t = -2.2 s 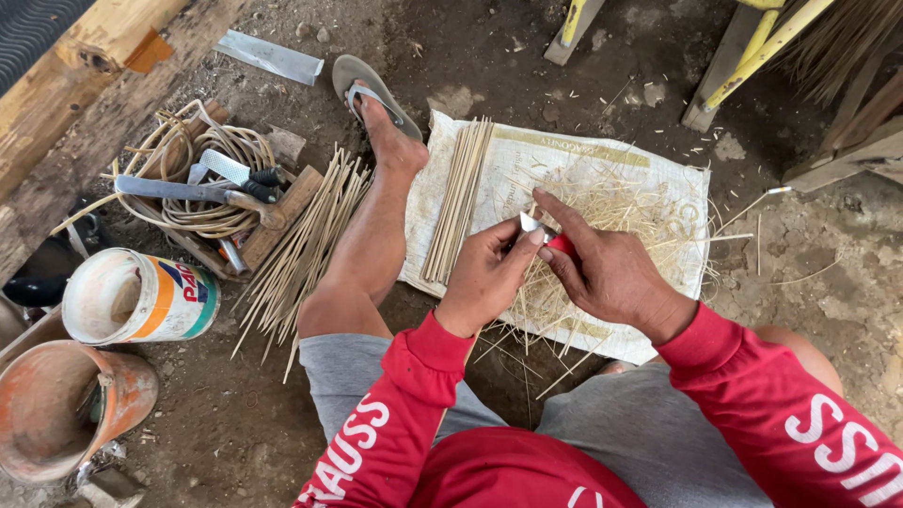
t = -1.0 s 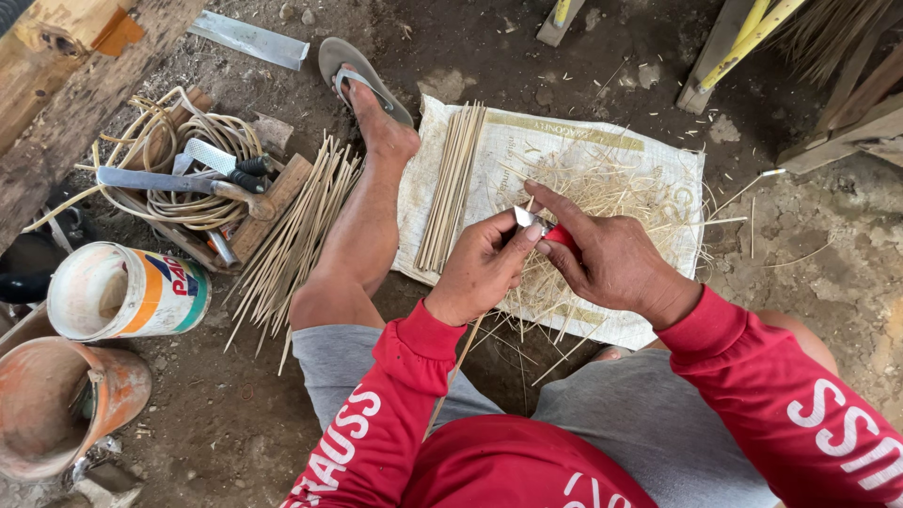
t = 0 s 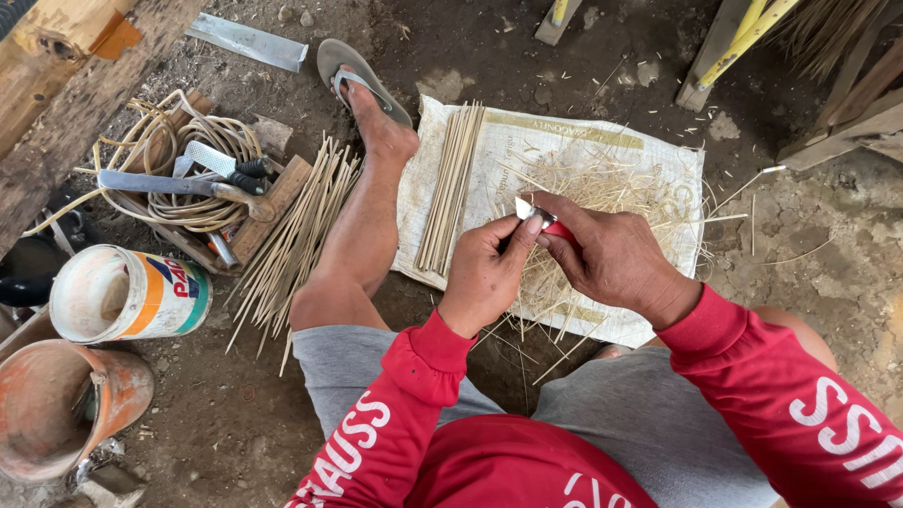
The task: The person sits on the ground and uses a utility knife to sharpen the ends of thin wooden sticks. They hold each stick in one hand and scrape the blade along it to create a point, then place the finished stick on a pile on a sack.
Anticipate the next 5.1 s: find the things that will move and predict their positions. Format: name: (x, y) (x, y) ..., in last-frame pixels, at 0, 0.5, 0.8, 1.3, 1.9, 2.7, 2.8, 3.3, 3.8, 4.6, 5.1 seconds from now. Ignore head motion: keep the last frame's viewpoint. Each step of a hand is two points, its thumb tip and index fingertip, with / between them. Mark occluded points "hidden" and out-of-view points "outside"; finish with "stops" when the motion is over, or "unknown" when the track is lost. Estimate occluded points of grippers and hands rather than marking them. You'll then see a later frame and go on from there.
red utility knife: (552, 226) (553, 224) (554, 220) (561, 206) (546, 215) (561, 176) (559, 176) (545, 201) (539, 227) (547, 195) (516, 223)
thin wooden stick: (484, 306) (488, 307) (487, 303) (440, 287) (405, 193) (438, 131) (436, 132) (414, 184) (498, 245) (514, 158) (514, 155)
left hand: (538, 223)/(546, 237) (538, 223)/(546, 241) (538, 219)/(545, 234) (455, 138)/(480, 140) (304, 151)/(323, 143) (330, 192)/(318, 144) (337, 198)/(323, 147) (413, 207)/(407, 169) (479, 262)/(480, 261) (493, 238)/(505, 233) (496, 234)/(505, 225)
right hand: (544, 243)/(535, 191) (545, 244)/(538, 192) (546, 238)/(541, 174) (539, 220)/(554, 215) (518, 236)/(513, 225) (535, 195)/(544, 181) (532, 195)/(543, 182) (536, 216)/(534, 199) (540, 239)/(533, 218) (533, 212)/(549, 182) (511, 235)/(522, 219)

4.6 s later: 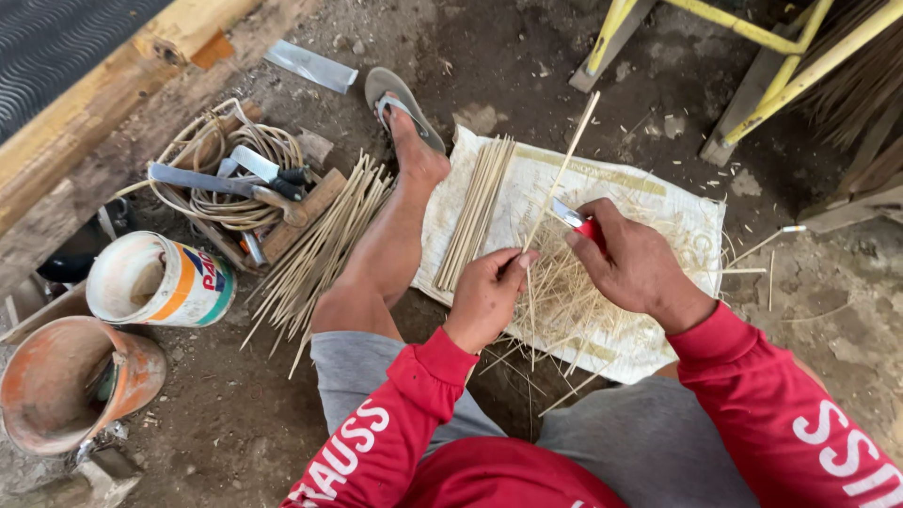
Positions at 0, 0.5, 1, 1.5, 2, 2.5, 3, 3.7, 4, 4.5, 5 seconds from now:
red utility knife: (583, 226) (549, 249) (552, 238) (707, 145) (563, 239) (565, 225) (598, 201) (597, 228) (547, 273) (579, 227) (561, 240)
thin wooden stick: (553, 189) (554, 187) (552, 189) (552, 258) (543, 200) (548, 215) (530, 264) (513, 288) (527, 262) (531, 279) (531, 267)
left hand: (527, 261)/(537, 258) (529, 257)/(538, 250) (525, 259)/(538, 250) (519, 309)/(533, 304) (528, 255)/(532, 246) (530, 271)/(537, 262) (511, 309)/(520, 302) (508, 308)/(519, 306) (527, 277)/(537, 286) (527, 297)/(542, 288) (528, 282)/(540, 280)
right hand: (568, 239)/(584, 214) (544, 260)/(555, 246) (546, 249)/(559, 235) (696, 148)/(711, 164) (563, 251)/(572, 245) (561, 234)/(577, 240) (592, 205)/(606, 207) (593, 238)/(607, 247) (543, 285)/(550, 269) (575, 236)/(586, 239) (558, 252)/(568, 254)

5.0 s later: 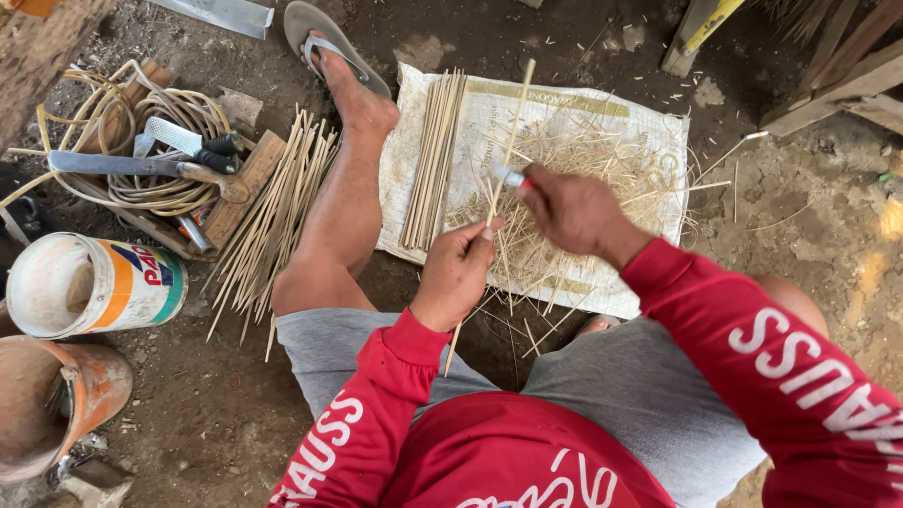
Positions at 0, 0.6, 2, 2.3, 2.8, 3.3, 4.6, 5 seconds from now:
red utility knife: (521, 181) (586, 121) (568, 135) (570, 134) (606, 135) (603, 114) (519, 224) (555, 207)
thin wooden stick: (491, 216) (493, 247) (496, 257) (495, 261) (511, 260) (516, 243) (475, 195) (431, 183)
left hand: (489, 233)/(503, 228) (477, 288)/(493, 278) (491, 275)/(511, 263) (489, 282)/(509, 273) (504, 280)/(527, 268) (506, 272)/(525, 270) (473, 215)/(490, 207) (434, 202)/(450, 192)
right hand: (519, 194)/(531, 195) (582, 127)/(590, 149) (562, 142)/(576, 150) (566, 138)/(581, 149) (577, 132)/(567, 146) (573, 123)/(576, 139) (511, 248)/(528, 244) (540, 229)/(556, 233)

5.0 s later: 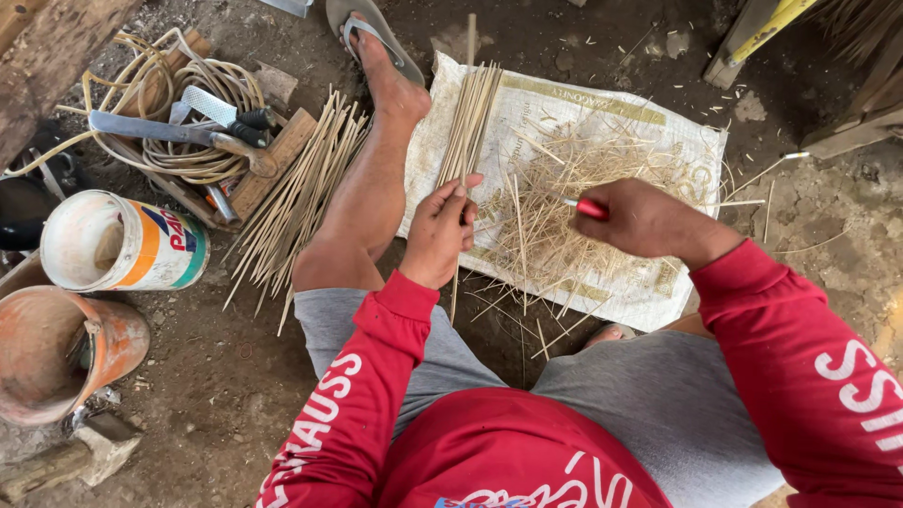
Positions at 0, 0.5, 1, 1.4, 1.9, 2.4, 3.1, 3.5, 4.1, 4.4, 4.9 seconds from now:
red utility knife: (587, 207) (534, 207) (596, 130) (584, 140) (546, 190) (615, 119) (577, 154) (611, 132) (596, 155) (597, 165) (598, 147)
thin wooden stick: (463, 172) (511, 188) (520, 240) (492, 232) (507, 224) (513, 259) (504, 268) (491, 262) (292, 161) hidden hidden
left hand: (464, 191)/(481, 183) (506, 211)/(527, 208) (511, 259)/(535, 257) (488, 252)/(506, 230) (502, 236)/(524, 214) (498, 281)/(527, 262) (499, 276)/(521, 241) (480, 286)/(504, 263) (289, 201)/(281, 185) (350, 177)/(337, 159) (475, 183)/(463, 186)
right hand: (570, 229)/(585, 235) (530, 217)/(538, 204) (591, 137)/(599, 156) (582, 152)/(584, 165) (538, 201)/(550, 196) (609, 120)/(612, 144) (574, 157)/(582, 173) (600, 135)/(613, 132) (578, 169)/(593, 133) (579, 183)/(593, 146) (582, 168)/(585, 123)

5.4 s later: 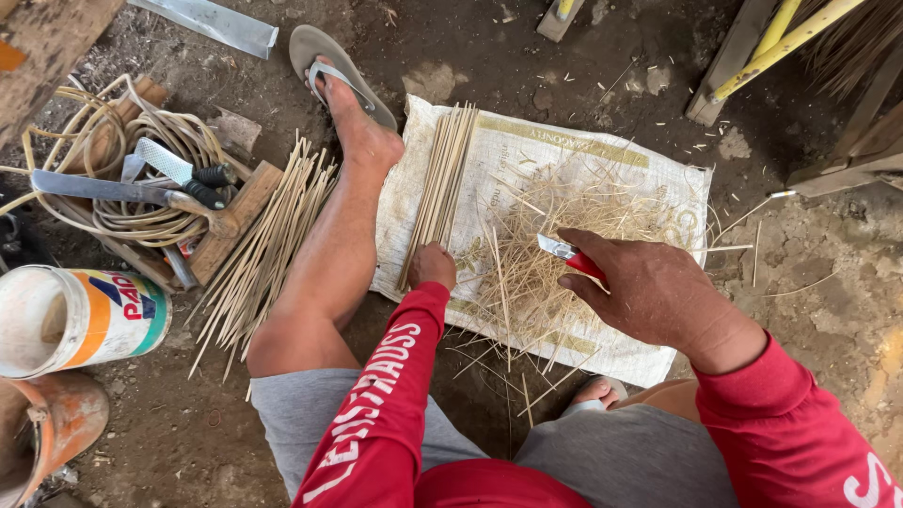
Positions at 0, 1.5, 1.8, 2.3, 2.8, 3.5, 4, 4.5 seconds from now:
red utility knife: (578, 260) (555, 233) (569, 240) (513, 302) (504, 300) (620, 189) (596, 205) (574, 287)
thin wooden stick: hidden (512, 250) (532, 251) (487, 221) (500, 219) (512, 315) (487, 334) (465, 307)
left hand: (448, 242)/(443, 246) (481, 327)/(488, 303) (497, 332)/(501, 337) (474, 305)/(483, 290) (479, 310)/(494, 297) (480, 378)/(499, 363) (446, 404)/(465, 393) (446, 364)/(460, 343)
right hand: (563, 282)/(559, 228) (511, 238)/(516, 251) (525, 247)/(532, 262) (506, 321)/(509, 288) (499, 319)/(510, 288) (612, 199)/(624, 183) (590, 212)/(605, 214) (566, 294)/(592, 305)

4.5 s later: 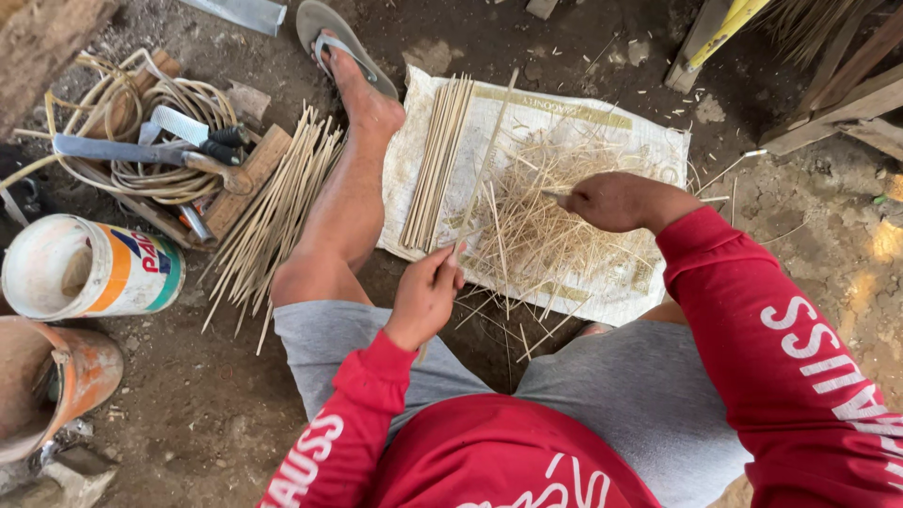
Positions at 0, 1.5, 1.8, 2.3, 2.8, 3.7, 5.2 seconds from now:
red utility knife: (564, 196) (567, 125) (566, 136) (564, 163) (513, 205) (547, 164) (668, 85)
thin wooden stick: (470, 212) (479, 256) (473, 270) (464, 224) (493, 168) (509, 194) (519, 200)
left hand: (454, 260)/(466, 246) (461, 297)/(481, 296) (454, 308)/(473, 312) (454, 267)/(468, 263) (490, 206)/(501, 214) (499, 229)/(513, 232) (505, 234)/(501, 244)
right hand: (558, 198)/(581, 215) (558, 130)/(572, 141) (556, 138)/(573, 150) (557, 178)/(577, 175) (513, 216)/(532, 213) (547, 156)/(564, 171) (666, 92)/(676, 106)

